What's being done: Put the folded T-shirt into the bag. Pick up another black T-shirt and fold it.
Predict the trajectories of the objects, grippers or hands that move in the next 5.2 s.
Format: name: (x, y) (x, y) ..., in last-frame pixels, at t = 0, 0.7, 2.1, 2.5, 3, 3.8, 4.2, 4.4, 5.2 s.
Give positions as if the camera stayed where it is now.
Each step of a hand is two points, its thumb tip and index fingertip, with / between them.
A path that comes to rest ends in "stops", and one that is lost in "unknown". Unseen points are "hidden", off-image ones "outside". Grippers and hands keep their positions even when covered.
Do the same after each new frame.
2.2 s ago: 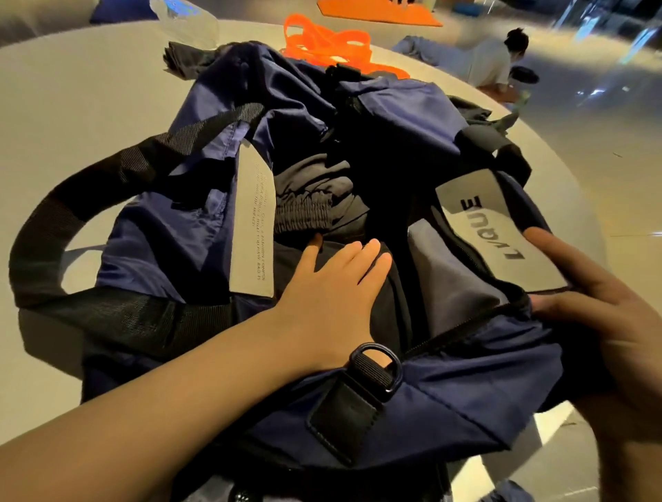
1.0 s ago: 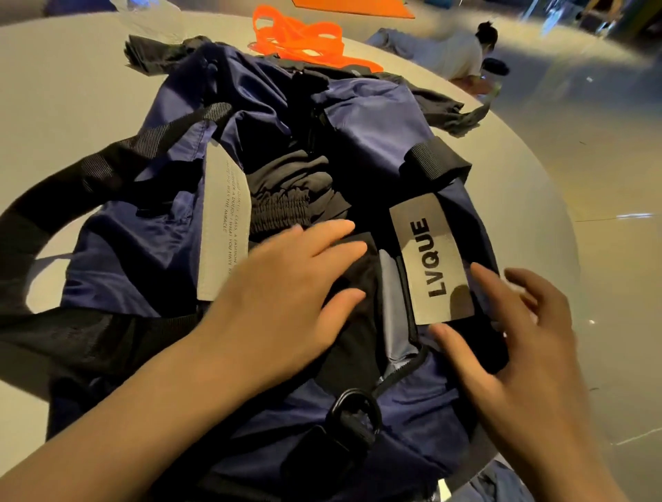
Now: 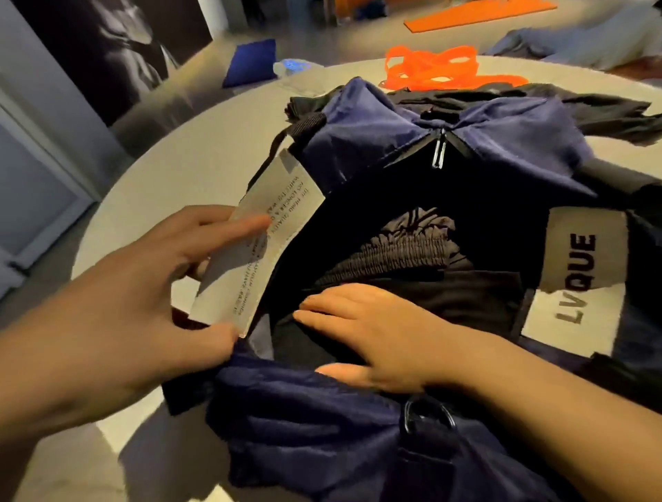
navy blue duffel bag: (414, 279) (399, 294) (372, 296) (397, 293) (389, 291) (268, 230) (233, 189) (235, 185) (217, 167)
folded black T-shirt: (403, 316) (393, 326) (367, 340) (368, 352) (386, 338) (256, 264) (226, 201) (226, 198) (206, 176)
left hand: (239, 344)/(288, 220) (204, 372)/(285, 311) (217, 386)/(229, 243) (291, 317)/(278, 228) (336, 312)/(315, 246) (214, 272)/(169, 203) (188, 220)/(167, 174) (185, 213)/(170, 178) (389, 211)/(384, 207)
right hand: (310, 368)/(313, 324) (261, 370)/(304, 340) (302, 358)/(298, 338) (315, 381)/(286, 307) (407, 343)/(382, 281) (277, 236)/(286, 199) (239, 185)/(251, 177) (230, 186)/(245, 176) (480, 143)/(491, 127)

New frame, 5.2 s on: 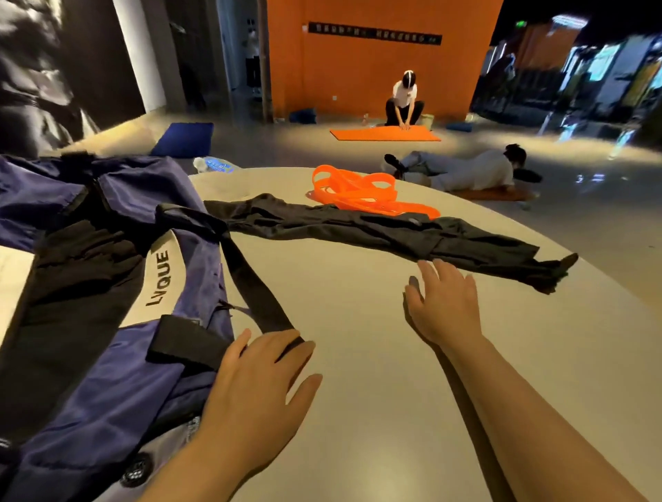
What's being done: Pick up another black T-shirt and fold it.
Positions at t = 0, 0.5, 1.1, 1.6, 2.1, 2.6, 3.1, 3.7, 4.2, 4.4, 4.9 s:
black T-shirt with gray chest stripes: (393, 233) (393, 237) (395, 277) (432, 342) (424, 374) (456, 442) (423, 486) outside outside outside outside
left hand: (314, 377)/(307, 359) (310, 371)/(303, 356) (270, 381)/(262, 371) outside outside outside/(409, 431) outside outside outside outside outside/(225, 440)
right hand: (410, 279)/(419, 261) (405, 261)/(408, 263) (451, 431)/(455, 423) outside (487, 411)/(492, 372) outside (457, 495)/(464, 419) outside/(464, 491) outside outside outside

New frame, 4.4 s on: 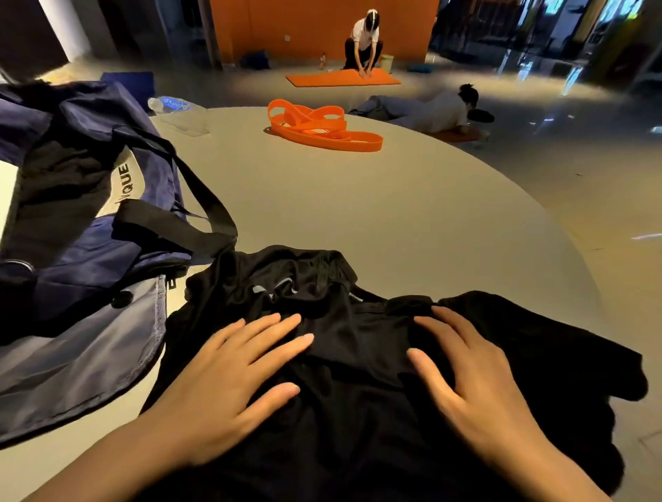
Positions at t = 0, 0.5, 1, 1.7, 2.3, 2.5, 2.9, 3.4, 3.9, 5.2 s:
black T-shirt with gray chest stripes: (362, 393) (296, 394) (307, 394) (359, 361) (426, 367) hidden hidden (436, 295) (359, 323) (374, 305)
left hand: (293, 379)/(308, 333) (202, 321)/(221, 278) (225, 284)/(238, 265) (267, 222)/(270, 223) unknown
right hand: (413, 353)/(407, 317) (389, 315)/(381, 305) (406, 298)/(424, 309) (504, 279)/(516, 269) unknown

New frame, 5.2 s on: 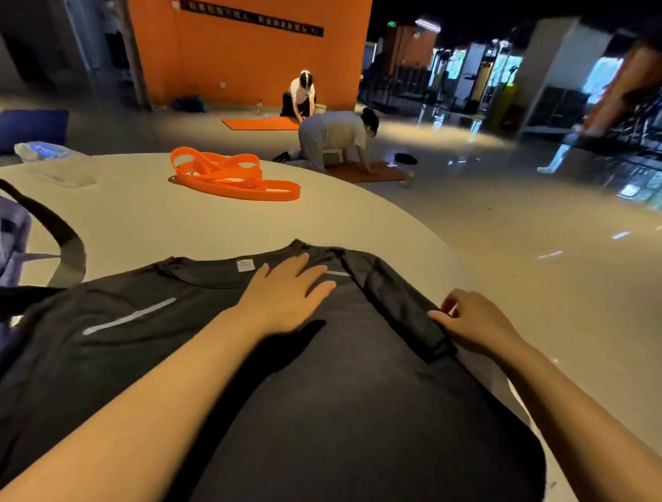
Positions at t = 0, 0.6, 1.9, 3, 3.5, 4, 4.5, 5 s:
black T-shirt with gray chest stripes: (284, 388) (305, 376) (300, 374) (297, 380) (278, 391) (246, 435) (209, 459) (227, 452)
left hand: (330, 281)/(326, 262) (366, 300)/(348, 265) (357, 281)/(340, 256) (358, 299)/(348, 272) (261, 302)/(257, 306) outside outside (49, 465)/(46, 387)
right hand: (425, 312)/(441, 318) (438, 280)/(466, 290) (440, 323)/(429, 293) (427, 319)/(414, 327) (393, 307)/(394, 300) (29, 462)/(37, 401) (47, 355)/(53, 344) (141, 331)/(147, 304)

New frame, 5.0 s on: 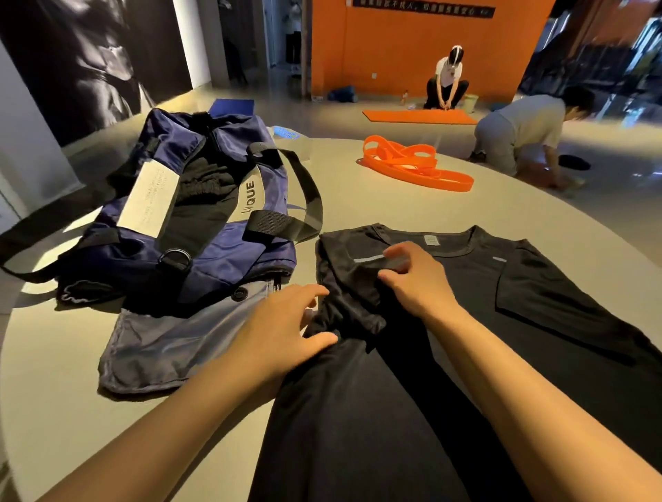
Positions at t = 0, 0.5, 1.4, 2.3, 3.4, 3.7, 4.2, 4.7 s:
black T-shirt with gray chest stripes: (440, 367) (438, 371) (428, 341) (419, 340) (441, 264) (468, 324) (444, 327) (458, 343)
left hand: (337, 331)/(334, 286) (291, 333)/(305, 309) (284, 341)/(300, 321) (335, 232)/(340, 218) (355, 98)/(358, 86) (381, 258)/(383, 253) (355, 288)/(370, 280) (372, 341)/(375, 330)
right hand: (382, 268)/(382, 251) (368, 288)/(372, 292) (343, 231)/(350, 228) (562, 261)/(550, 262) (582, 138)/(578, 134) (614, 273)/(596, 256) (573, 304)/(562, 286) (642, 365)/(614, 328)

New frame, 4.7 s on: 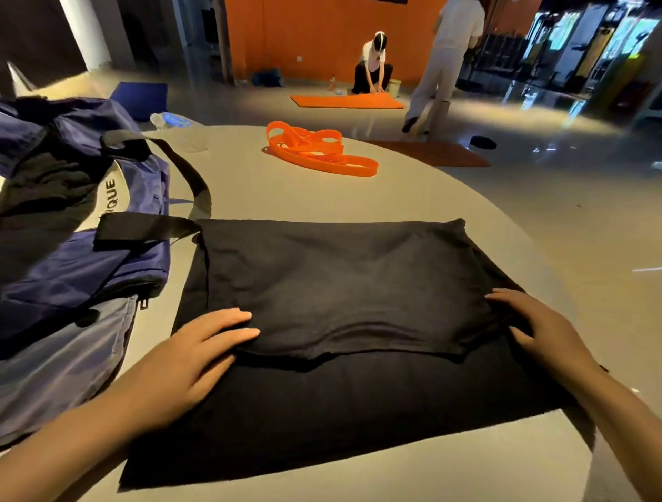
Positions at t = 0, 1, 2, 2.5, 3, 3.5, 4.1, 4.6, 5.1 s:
black T-shirt with gray chest stripes: (346, 336) (335, 336) (353, 329) (357, 328) (354, 334) (358, 324) (350, 310) (357, 306) (351, 339)
left hand: (242, 354)/(258, 337) (182, 452)/(222, 364) (241, 331)/(260, 313) (269, 244)/(269, 244) (239, 359)/(278, 338) (263, 182)/(271, 189) (233, 228)/(228, 239) (258, 228)/(257, 155) (242, 364)/(261, 342)
right hand: (508, 329)/(486, 299) (358, 403)/(339, 347) (495, 309)/(478, 289) (523, 256)/(507, 244) (523, 300)/(498, 284) (498, 238)/(483, 206) (440, 227)/(440, 236) (469, 213)/(461, 183) (520, 309)/(513, 298)

